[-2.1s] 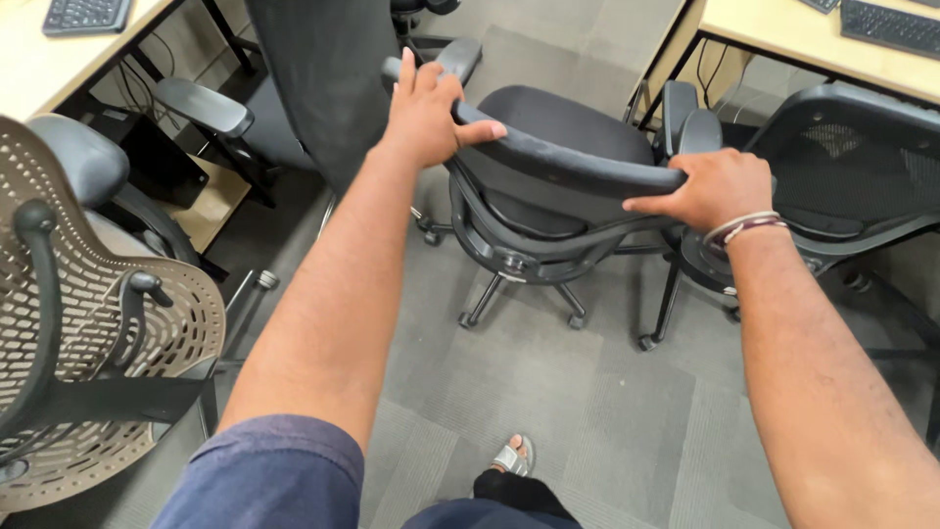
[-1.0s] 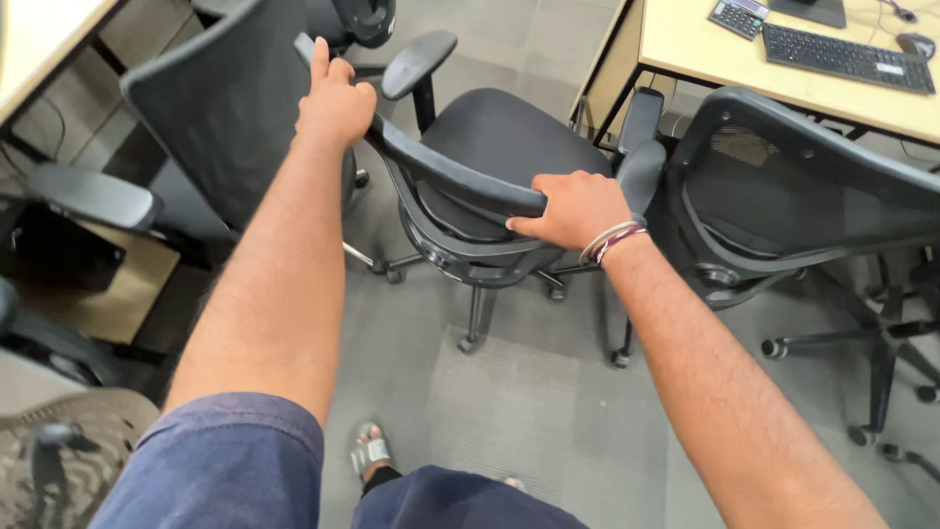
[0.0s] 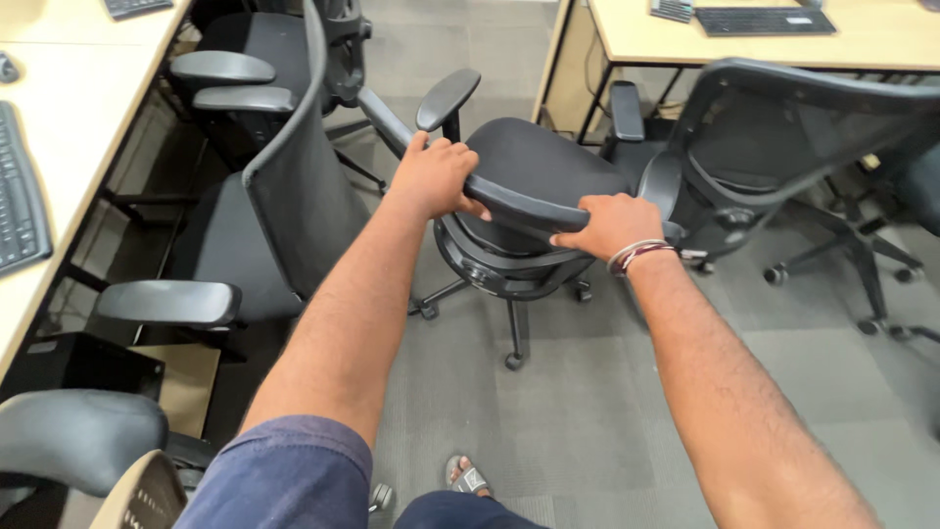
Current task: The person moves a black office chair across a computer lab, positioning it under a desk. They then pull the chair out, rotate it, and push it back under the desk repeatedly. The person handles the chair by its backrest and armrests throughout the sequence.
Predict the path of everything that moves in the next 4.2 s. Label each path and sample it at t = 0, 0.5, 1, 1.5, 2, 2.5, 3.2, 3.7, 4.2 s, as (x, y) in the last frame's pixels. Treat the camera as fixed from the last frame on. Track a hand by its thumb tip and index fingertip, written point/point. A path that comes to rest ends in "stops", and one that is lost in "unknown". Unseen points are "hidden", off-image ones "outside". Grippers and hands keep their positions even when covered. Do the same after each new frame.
black mesh-back office chair: (521, 198) (529, 217) (544, 229) (516, 219) (520, 213) (531, 209) (528, 208) (509, 190) (507, 148)
left hand: (483, 225)/(465, 170) (487, 230)/(475, 177) (445, 200)/(447, 155) (402, 140)/(427, 124) (486, 147)/(474, 130) (607, 325)/(581, 259) (557, 315)/(554, 263) (466, 274)/(480, 229) (483, 202)/(452, 173)
right hand: (554, 246)/(583, 216) (564, 259)/(596, 230) (508, 240)/(545, 232) (472, 170)/(495, 206) (601, 270)/(623, 243) (622, 278)/(636, 273) (585, 277)/(604, 293) (511, 253)/(521, 275) (580, 183)/(596, 163)

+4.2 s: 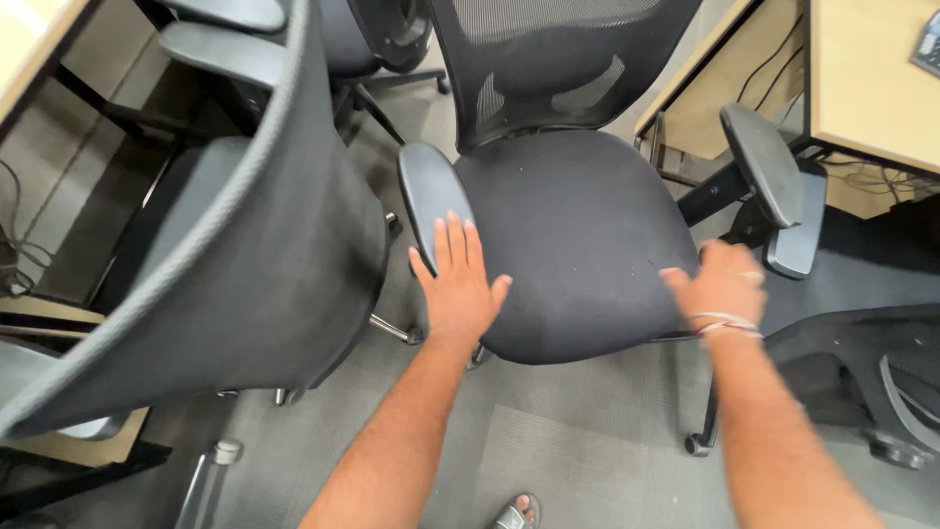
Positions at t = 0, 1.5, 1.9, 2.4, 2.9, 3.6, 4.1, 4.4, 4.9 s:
black mesh-back office chair: (566, 206) (529, 46) (542, 29) (559, 12) outside outside outside outside outside
left hand: (501, 280)/(466, 224) (436, 99)/(418, 40) (435, 105)/(414, 45) (453, 85)/(435, 24) outside outside outside outside outside
right hand: (666, 278)/(706, 251) (646, 154)/(678, 131) (667, 137)/(681, 132) (659, 134)/(686, 115) (648, 66)/(676, 44) (587, 39)/(599, 50) outside outside outside

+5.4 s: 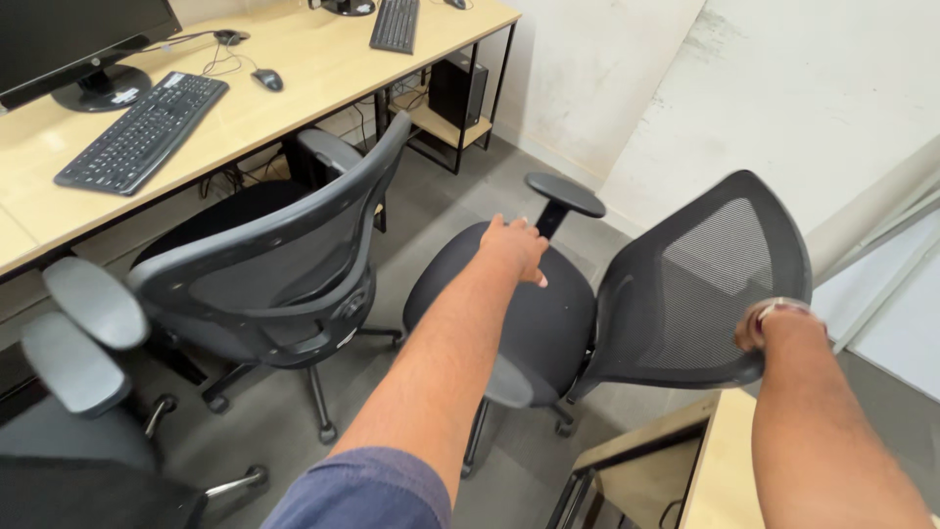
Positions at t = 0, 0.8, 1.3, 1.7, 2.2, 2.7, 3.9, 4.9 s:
black mesh-back office chair: (580, 309) (568, 338) (563, 340) (567, 305) (572, 251) (537, 181) (540, 109) (538, 83)
left hand: (543, 285)/(540, 247) (627, 326)/(594, 282) (602, 376)/(581, 342) (598, 340)/(572, 313) (597, 292)/(565, 272) (576, 220)/(542, 214) (554, 165)/(528, 163) (512, 145)/(478, 132)
right hand: (748, 342)/(760, 330) (684, 337)/(701, 345) (670, 386)/(681, 354) (658, 346)/(663, 316) (646, 293)/(643, 269) (617, 223)/(614, 207) (589, 147)/(564, 137) (538, 139)/(532, 129)

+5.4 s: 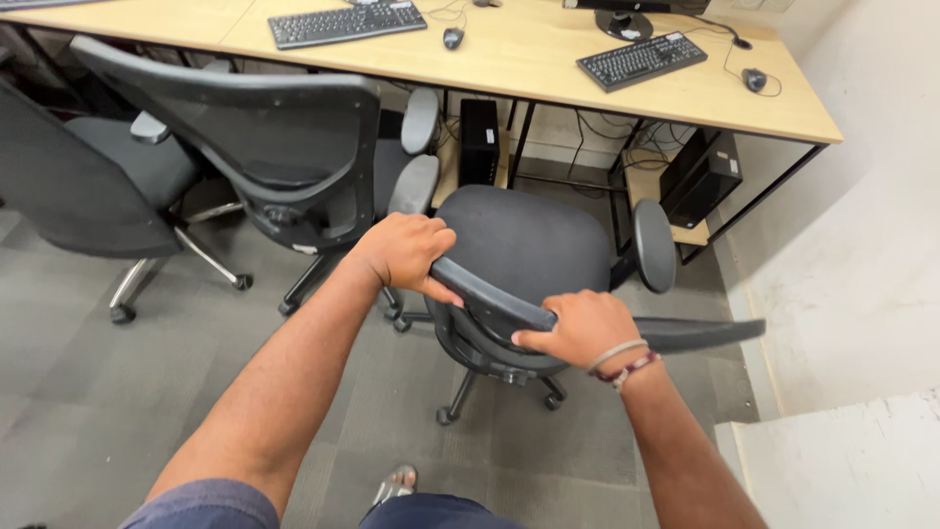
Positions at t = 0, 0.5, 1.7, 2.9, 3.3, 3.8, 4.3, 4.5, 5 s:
black mesh-back office chair: (529, 279) (508, 242) (520, 202) (565, 223) stops
black mesh-back office chair: (286, 169) (286, 169) (286, 169) (67, 28) (117, 60) (170, 75) (167, 79) (176, 104) (223, 180)
left hand: (458, 303)/(433, 249) (493, 268)/(462, 223) (573, 231)/(560, 182) (289, 106)/(269, 118) (272, 145)/(259, 134) (314, 138)/(311, 150) (318, 109)/(301, 121) (312, 125)/(299, 136) (302, 176)/(293, 180)
right hand: (517, 340)/(549, 324) (548, 292)/(578, 275) (648, 258)/(657, 236) (514, 119)/(553, 122) (324, 145)/(352, 145) (368, 146)/(411, 165) (370, 139)/(412, 167) (369, 153)/(404, 184) (365, 226)/(386, 259)

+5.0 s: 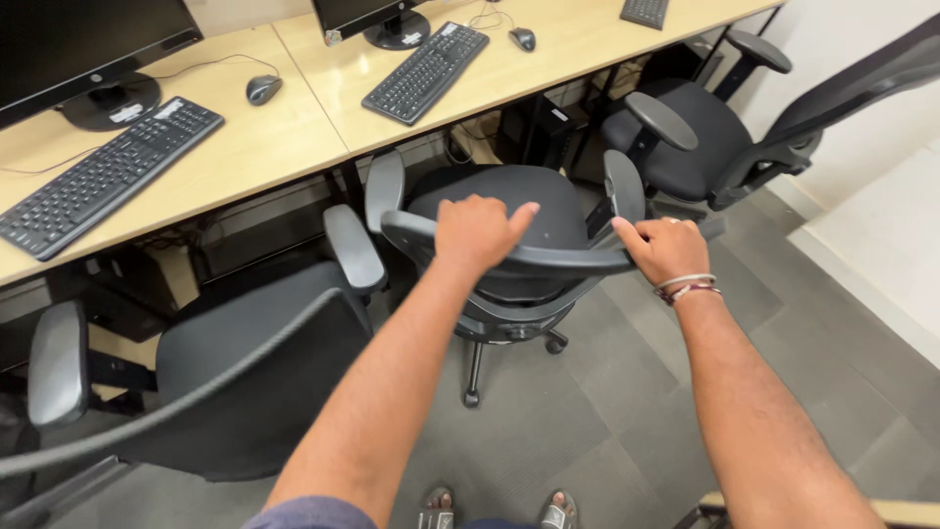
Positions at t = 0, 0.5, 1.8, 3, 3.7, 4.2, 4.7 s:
black mesh-back office chair: (507, 253) (561, 320) outside outside outside outside outside
left hand: (534, 211)/(492, 226) (597, 263)/(550, 269) outside outside outside outside outside
right hand: (614, 224)/(635, 245) (693, 304)/(701, 325) outside outside outside outside outside

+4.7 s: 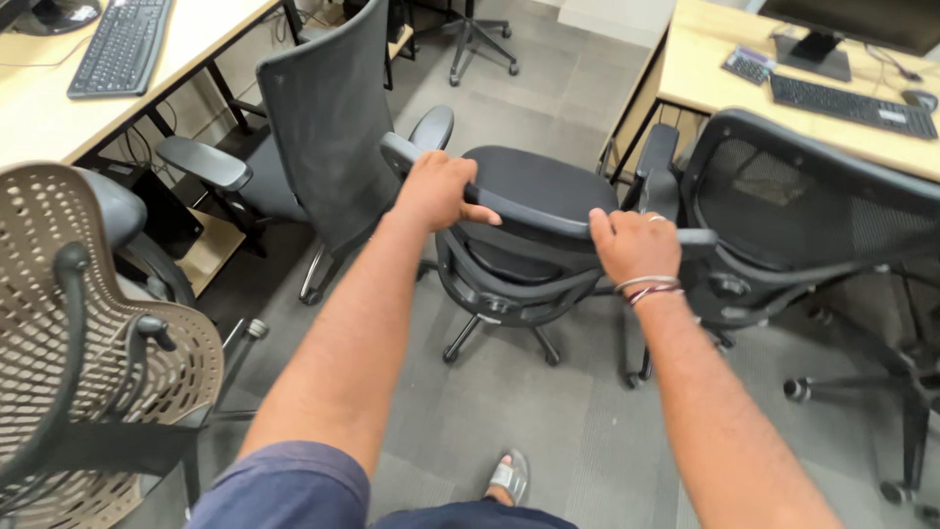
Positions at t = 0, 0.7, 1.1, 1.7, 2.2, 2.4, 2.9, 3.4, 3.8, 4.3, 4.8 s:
black mesh-back office chair: (526, 235) (502, 308) (504, 351) (522, 411) (535, 419) (530, 457) outside outside outside outside outside
left hand: (494, 226)/(462, 188) (521, 317)/(481, 268) (496, 365)/(454, 315) (613, 509)/(558, 446) (614, 515)/(568, 440) (514, 477)/(475, 411) outside outside outside outside unknown
right hand: (593, 218)/(613, 235) (646, 295)/(662, 312) (626, 347)/(640, 354) (740, 406)/(745, 412) (763, 407)/(779, 437) (672, 472)/(694, 480) outside outside outside outside outside

